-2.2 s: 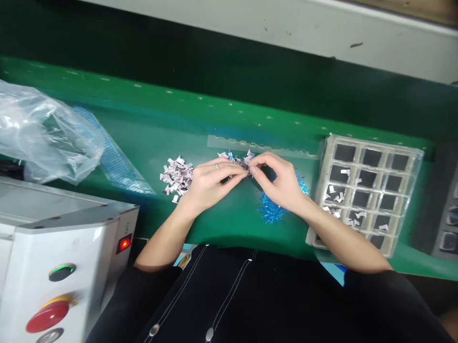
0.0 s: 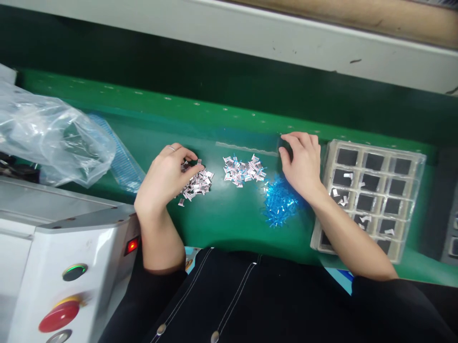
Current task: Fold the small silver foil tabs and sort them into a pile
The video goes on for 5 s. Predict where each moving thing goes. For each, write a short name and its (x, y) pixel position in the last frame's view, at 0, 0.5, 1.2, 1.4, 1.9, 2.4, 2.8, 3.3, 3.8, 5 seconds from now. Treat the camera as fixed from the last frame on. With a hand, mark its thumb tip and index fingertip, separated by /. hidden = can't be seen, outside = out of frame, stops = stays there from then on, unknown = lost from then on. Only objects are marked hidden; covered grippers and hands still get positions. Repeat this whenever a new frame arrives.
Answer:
small silver foil tab: hidden hidden hidden hidden hidden (202, 157) (234, 172) (247, 177) (248, 180) (259, 165)
left hand: (201, 165)/(198, 164) (202, 163)/(200, 164) (201, 162)/(199, 160) (204, 160)/(193, 161) (203, 160)/(196, 160) (200, 159)/(199, 163) (230, 172)/(229, 176) (242, 183)/(239, 179) (244, 184)/(243, 181) (199, 167)/(198, 162)
right hand: (284, 148)/(279, 139) (286, 145)/(280, 145) (283, 147)/(277, 148) (283, 147)/(277, 149) (281, 148)/(277, 149) (281, 148)/(276, 149) (272, 158)/(267, 158) (254, 178)/(249, 181) (253, 178)/(247, 181) (264, 168)/(259, 168)

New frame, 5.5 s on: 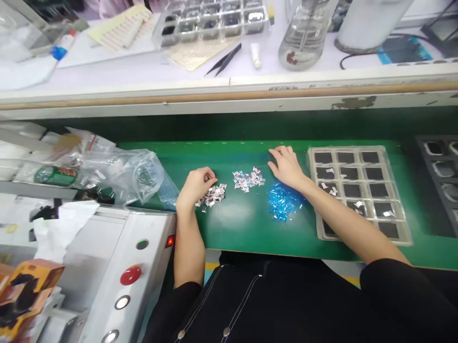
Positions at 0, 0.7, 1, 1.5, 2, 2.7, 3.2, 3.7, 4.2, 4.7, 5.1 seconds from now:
left hand: (217, 180)/(214, 181) (253, 178)/(249, 178) (259, 180)/(251, 179) (256, 179)/(249, 179) (257, 181)/(249, 181) (257, 180)/(248, 171) unknown
right hand: (270, 162)/(268, 151) (275, 156)/(271, 158) (262, 167)/(260, 168) (260, 176)/(259, 177) (259, 177)/(257, 178) (257, 173)/(257, 176) unknown

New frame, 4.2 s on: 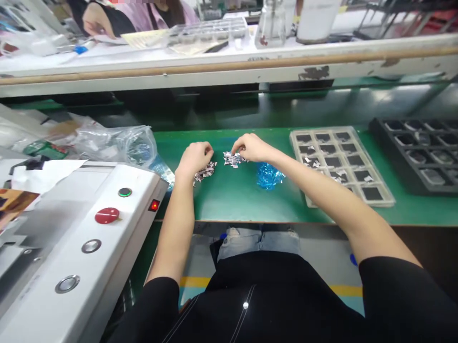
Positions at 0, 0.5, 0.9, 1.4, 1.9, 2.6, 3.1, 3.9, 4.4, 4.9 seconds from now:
small silver foil tab: hidden hidden hidden (213, 164) (215, 158) (227, 152) (231, 151) (233, 147) (243, 152) (243, 153)
left hand: (211, 152)/(213, 155) (214, 163)/(213, 163) (215, 161)/(213, 162) (211, 161)/(215, 162) (212, 157)/(215, 158) (226, 148)/(220, 149) (232, 143)/(231, 145) (238, 141)/(227, 145) (246, 145)/(235, 151) (247, 148)/(236, 152)
right hand: (245, 152)/(232, 154) (261, 137)/(256, 137) (260, 140)/(256, 138) (259, 137)/(259, 139) (261, 136)/(260, 139) (258, 135)/(259, 138) (260, 135)/(257, 138) (248, 133)/(250, 136) (241, 143)/(242, 146) (242, 146)/(241, 147)

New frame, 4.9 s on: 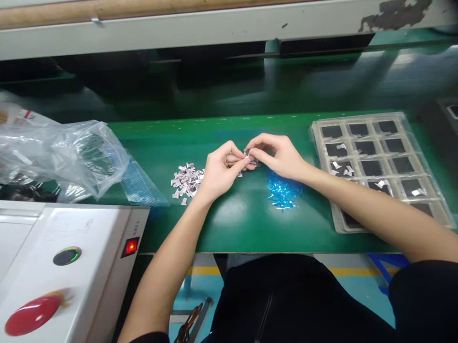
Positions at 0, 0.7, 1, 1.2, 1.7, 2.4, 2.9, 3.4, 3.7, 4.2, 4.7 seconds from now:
small silver foil tab: hidden hidden hidden (211, 173) (215, 170) (236, 169) (237, 169) (238, 168) (241, 160) (244, 159) (246, 159)
left hand: (258, 158)/(241, 160) (209, 166)/(211, 163) (206, 175)/(210, 171) (207, 174)/(208, 173) (216, 172)/(213, 175) (237, 170)/(236, 174) (236, 169)/(235, 173) (237, 167)/(236, 172) (242, 163)/(238, 165) (243, 164)/(241, 168) (245, 166)/(242, 169)
right hand: (250, 153)/(247, 153) (251, 156)/(250, 159) (253, 145)/(254, 150) (266, 129)/(264, 125) (267, 134)/(265, 127) (268, 133)/(263, 126) (269, 134)/(264, 128) (266, 125)/(267, 128) (255, 144)/(252, 146) (249, 157)/(247, 162) (249, 157)/(239, 155)

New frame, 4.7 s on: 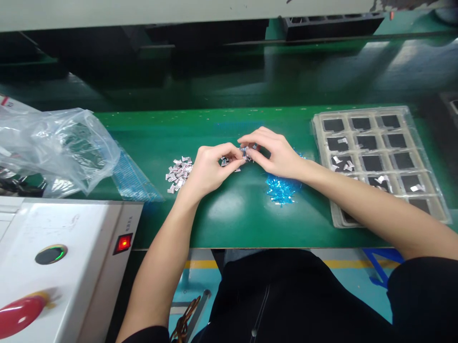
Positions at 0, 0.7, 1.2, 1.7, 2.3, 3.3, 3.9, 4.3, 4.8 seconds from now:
small silver foil tab: (244, 152) (246, 143) hidden hidden hidden hidden hidden hidden hidden
small silver foil tab: hidden (206, 165) (207, 166) (211, 161) (235, 165) (240, 162) (243, 164) (243, 165) (238, 153)
left hand: (243, 160)/(240, 163) (195, 161)/(201, 157) (204, 169)/(203, 167) (210, 162)/(208, 162) (232, 165)/(234, 168) (239, 162)/(239, 165) (242, 164)/(242, 167) (243, 164)/(244, 168) (239, 153)/(237, 157)
right hand: (247, 150)/(237, 148) (250, 145)/(247, 148) (251, 142)/(244, 141) (261, 131)/(257, 118) (263, 124)/(261, 124) (266, 126)/(261, 121) (266, 126)/(261, 123) (267, 126)/(265, 129) (248, 139)/(247, 141)

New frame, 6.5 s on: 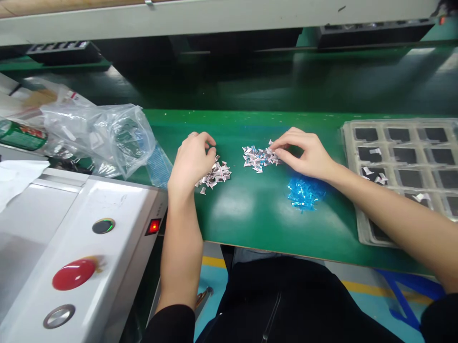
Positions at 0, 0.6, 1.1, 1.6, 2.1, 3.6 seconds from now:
small silver foil tab: hidden hidden (231, 148) (254, 148) (267, 155) (270, 147)
left hand: (211, 150)/(215, 149) (215, 160)/(215, 165) (228, 148)/(229, 149) (255, 153)/(249, 155) (266, 160)/(260, 161) (249, 146)/(245, 147)
right hand: (275, 153)/(271, 154) (296, 127)/(290, 121) (290, 130)/(286, 128) (285, 130)/(284, 132) (271, 153)/(268, 154) (274, 154)/(270, 155)

